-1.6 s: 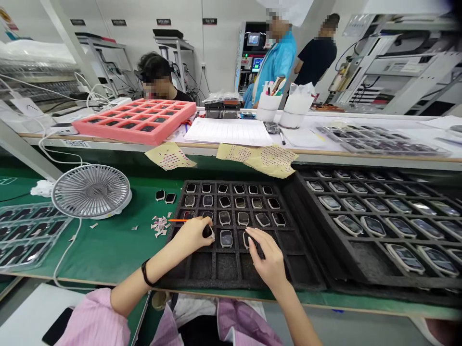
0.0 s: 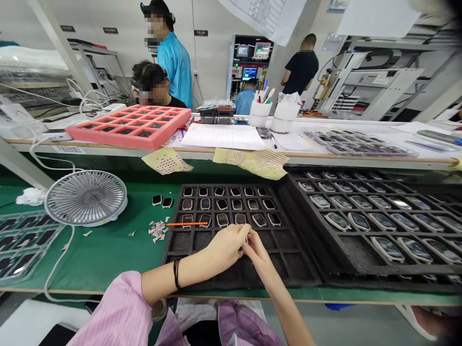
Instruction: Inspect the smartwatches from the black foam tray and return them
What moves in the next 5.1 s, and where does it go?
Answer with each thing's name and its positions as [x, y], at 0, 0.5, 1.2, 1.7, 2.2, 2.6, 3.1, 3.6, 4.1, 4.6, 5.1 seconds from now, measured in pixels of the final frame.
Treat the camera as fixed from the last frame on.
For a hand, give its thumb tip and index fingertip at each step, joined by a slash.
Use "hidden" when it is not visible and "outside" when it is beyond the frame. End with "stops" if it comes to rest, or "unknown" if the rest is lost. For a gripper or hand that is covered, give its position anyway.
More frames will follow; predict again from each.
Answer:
stack of silver smartwatches: [245, 241] [211, 245] [204, 242] [203, 247] [198, 267] [191, 268] [200, 256] [199, 244] [205, 245] [205, 246] [205, 241]
left hand: [238, 246]/[249, 238] [173, 239]/[176, 231] [161, 237]/[165, 239] [178, 260]/[190, 259] [185, 281]/[187, 275] [177, 253]/[171, 248] [158, 234]/[164, 233] [175, 237]/[178, 224] [188, 245]/[196, 233] [187, 253]/[201, 237] [158, 236]/[158, 236]
right hand: [244, 241]/[242, 226] [216, 235]/[200, 232] [209, 231]/[196, 231] [205, 235]/[191, 236] [193, 257]/[183, 257] [192, 254]/[182, 248] [201, 244]/[193, 233] [203, 240]/[210, 221] [206, 246]/[222, 225] [206, 249]/[220, 226] [207, 238]/[216, 219]

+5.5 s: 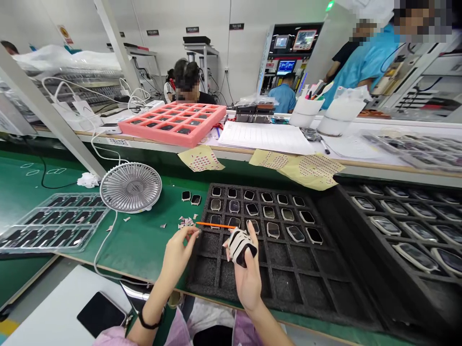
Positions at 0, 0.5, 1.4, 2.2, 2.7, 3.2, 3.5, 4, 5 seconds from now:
stack of silver smartwatches: [241, 247] [240, 248] hidden [235, 244] [233, 255] [234, 267] [230, 278] [228, 282] [241, 249]
left hand: [197, 232]/[199, 232] [230, 241]/[236, 236] [205, 237]/[209, 230] [185, 235]/[183, 236] [220, 261]/[227, 265] [227, 273]/[245, 274] [227, 276]/[240, 284] [232, 278]/[241, 273] [230, 251]/[248, 235]

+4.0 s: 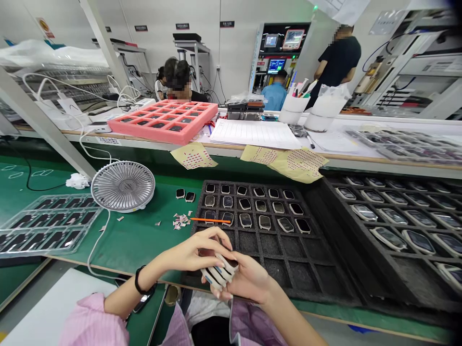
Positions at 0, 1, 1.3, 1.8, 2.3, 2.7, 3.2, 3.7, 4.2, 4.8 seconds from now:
stack of silver smartwatches: [221, 272] [234, 242] [230, 248] [236, 252] [251, 245] stops
thin orange stick: [211, 220] [211, 220] [211, 220] [211, 220] [211, 220] [211, 220] [214, 221] [213, 219] [212, 217] [163, 210]
left hand: [224, 267]/[233, 263] [224, 245]/[240, 228] [236, 256]/[240, 232] [241, 265]/[248, 236] [218, 225]/[222, 220] [214, 230]/[221, 219] [204, 221]/[211, 225] [203, 228]/[216, 222] [199, 227]/[213, 219] [157, 220]/[163, 215]
right hand: [222, 251]/[207, 268] [225, 244]/[240, 214] [235, 247]/[227, 232] [233, 257]/[230, 245] [245, 246]/[241, 235] [243, 246]/[242, 234] [241, 249]/[242, 234] stops

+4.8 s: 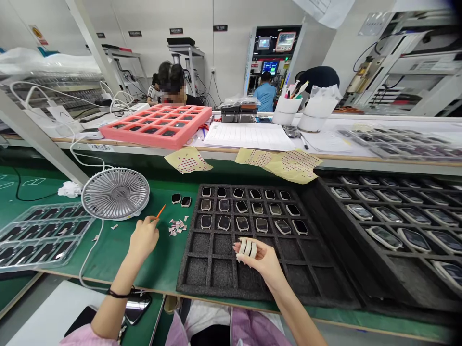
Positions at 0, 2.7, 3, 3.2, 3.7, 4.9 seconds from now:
thin orange stick: [158, 216] [167, 228] stops
right hand: [237, 257]/[239, 240] [235, 256]/[238, 238] [235, 256]/[238, 237] [237, 255]/[239, 237] [237, 254]/[239, 238] [259, 240]/[255, 232]

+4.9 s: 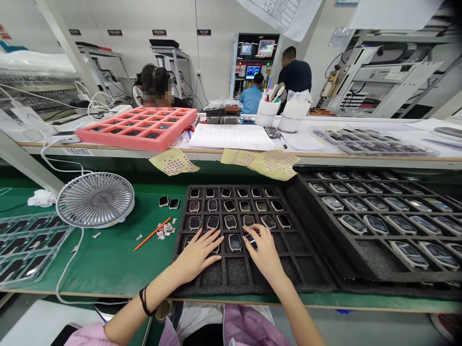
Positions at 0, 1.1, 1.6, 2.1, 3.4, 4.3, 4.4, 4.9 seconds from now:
black smartphone: [64, 334] outside outside outside hidden hidden hidden hidden
left hand: [219, 257]/[226, 238] [83, 337]/outside unknown
right hand: [246, 237]/[242, 229] [231, 248]/[233, 239] [233, 247]/[232, 238] [231, 248]/[234, 239] [230, 248]/[234, 241] [233, 246]/[233, 240] [234, 246]/[233, 240] [285, 130]/[287, 130]

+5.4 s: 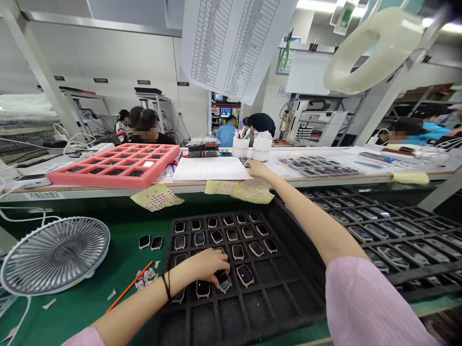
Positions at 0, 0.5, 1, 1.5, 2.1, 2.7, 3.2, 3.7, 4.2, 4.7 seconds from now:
pen: [255, 166] [252, 161] [279, 159] [282, 161] [283, 161] [283, 161] [282, 160] [285, 161] [290, 160] [254, 165]
left hand: [219, 289]/[226, 277] [220, 290]/[225, 276] [219, 291]/[226, 276] [219, 291]/[226, 276] [220, 290]/[226, 276] [220, 291]/[226, 276] [220, 291]/[226, 276] [220, 290]/[226, 276] [219, 288]/[227, 275] [215, 282]/[222, 265]
right hand: [244, 169]/[245, 166] [251, 164]/[249, 162] [269, 152]/[276, 156] [266, 157]/[269, 164] [267, 162]/[272, 167] [272, 163]/[273, 168] [269, 159]/[269, 166] [270, 159]/[270, 163] [274, 158]/[273, 164] [252, 164]/[247, 163]

